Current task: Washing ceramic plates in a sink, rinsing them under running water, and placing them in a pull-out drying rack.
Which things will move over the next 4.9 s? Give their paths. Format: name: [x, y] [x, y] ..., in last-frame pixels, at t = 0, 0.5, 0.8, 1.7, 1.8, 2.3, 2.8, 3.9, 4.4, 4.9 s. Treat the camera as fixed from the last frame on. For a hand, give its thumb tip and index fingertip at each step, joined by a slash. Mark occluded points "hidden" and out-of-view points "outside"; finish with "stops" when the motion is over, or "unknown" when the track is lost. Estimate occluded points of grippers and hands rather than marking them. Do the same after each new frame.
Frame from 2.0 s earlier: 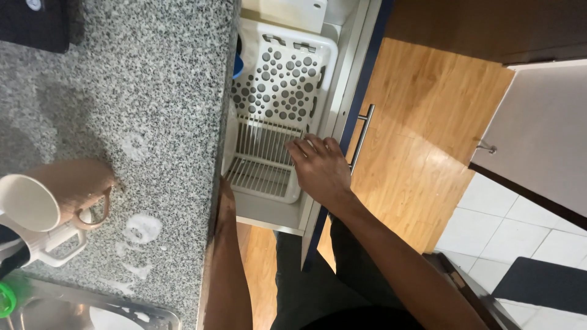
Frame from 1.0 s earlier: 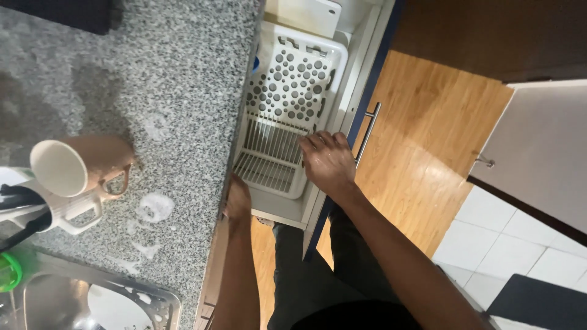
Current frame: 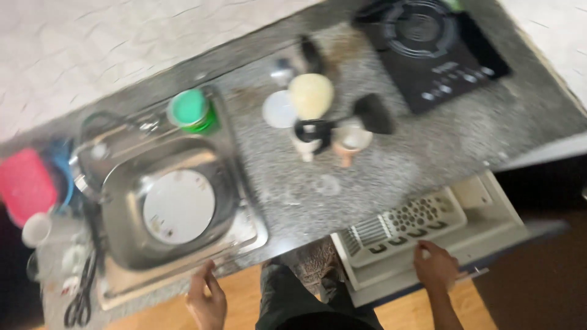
white ceramic plate with floral pattern: [179, 206] [179, 206] [180, 209] [116, 226] [111, 226] [120, 220] [105, 214] [142, 216] [152, 199] [140, 211]
chrome faucet handle: [152, 123] [152, 123] [158, 122] [175, 119] [170, 119] [160, 123] [140, 128] stops
left hand: [207, 272]/[210, 262] [172, 233]/[167, 239] [179, 225]/[181, 230] [130, 242]/[131, 244] [126, 243]/[128, 244] [128, 244]/[132, 244] [115, 236]/[119, 238] [110, 238]/[119, 240] [149, 206]/[140, 201] [126, 172]/[145, 182]
right hand: [420, 247]/[420, 244] [319, 234]/[324, 229] [186, 205]/[182, 198] [177, 119]/[176, 125] [175, 121]/[173, 126] [165, 125]/[165, 123] [133, 199]/[119, 184] [161, 180]/[181, 163] [163, 181]/[172, 180] [141, 197]/[153, 195]

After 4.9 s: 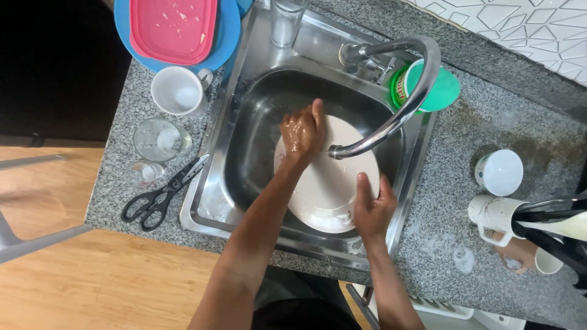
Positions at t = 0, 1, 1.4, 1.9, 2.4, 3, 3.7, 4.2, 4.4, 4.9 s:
white ceramic plate with floral pattern: [327, 174] [306, 134] [301, 155] [313, 164] [312, 165] [324, 171] [320, 155] [293, 150] [300, 150] [296, 162]
left hand: [322, 103]/[319, 123] [290, 150]/[296, 136] [321, 199]/[325, 170] [333, 121]/[319, 115] [327, 131]/[313, 127] [295, 123]/[292, 133] [276, 154]/[287, 155] [261, 166]/[269, 163] [269, 169]/[274, 166] [256, 161]/[264, 162]
right hand: [357, 172]/[360, 173] [338, 114]/[325, 117] [337, 135]/[336, 137] [343, 173]/[339, 176] [325, 181]/[328, 184] [343, 181]/[343, 179] [354, 136]/[370, 132] [308, 123]/[318, 109] [278, 122]/[296, 99] [338, 135]/[336, 138]

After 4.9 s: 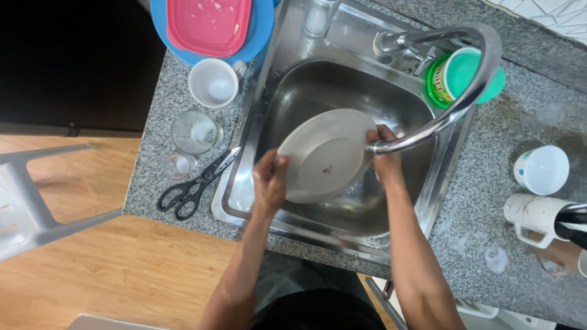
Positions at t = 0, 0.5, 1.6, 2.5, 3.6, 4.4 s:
white ceramic plate with floral pattern: [327, 156] [348, 151] [391, 153] [322, 151] [350, 140] [330, 142]
left hand: [289, 155]/[296, 155] [315, 113]/[316, 105] [341, 110]/[339, 125] [282, 120]/[299, 122] [308, 139]/[317, 137] [293, 144]/[302, 139]
right hand: [369, 128]/[367, 132] [379, 166]/[379, 168] [423, 179]/[425, 171] [356, 176]/[343, 174] [315, 135]/[333, 104] [354, 156]/[365, 135]

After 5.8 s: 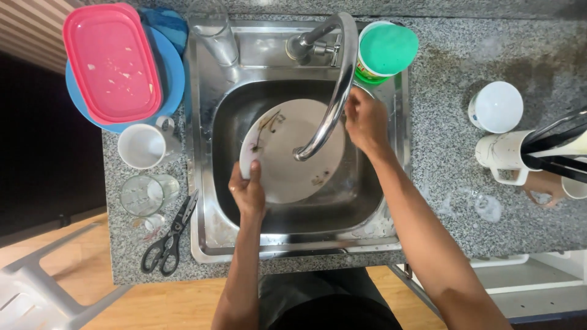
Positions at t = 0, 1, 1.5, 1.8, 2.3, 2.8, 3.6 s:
white ceramic plate with floral pattern: [293, 151] [255, 169] [266, 171] [315, 186] [339, 214] [376, 215] [375, 221]
left hand: [256, 159]/[257, 165] [227, 205]/[225, 198] [238, 199]/[238, 192] [283, 211]/[287, 203] [305, 237]/[329, 234] [337, 239]/[342, 227] [327, 249]/[336, 237]
right hand: [346, 102]/[345, 98] [338, 40]/[342, 46] [321, 168]/[309, 165] [325, 180]/[307, 181] [339, 193]/[326, 179] [372, 197]/[342, 186] [385, 206]/[350, 199]

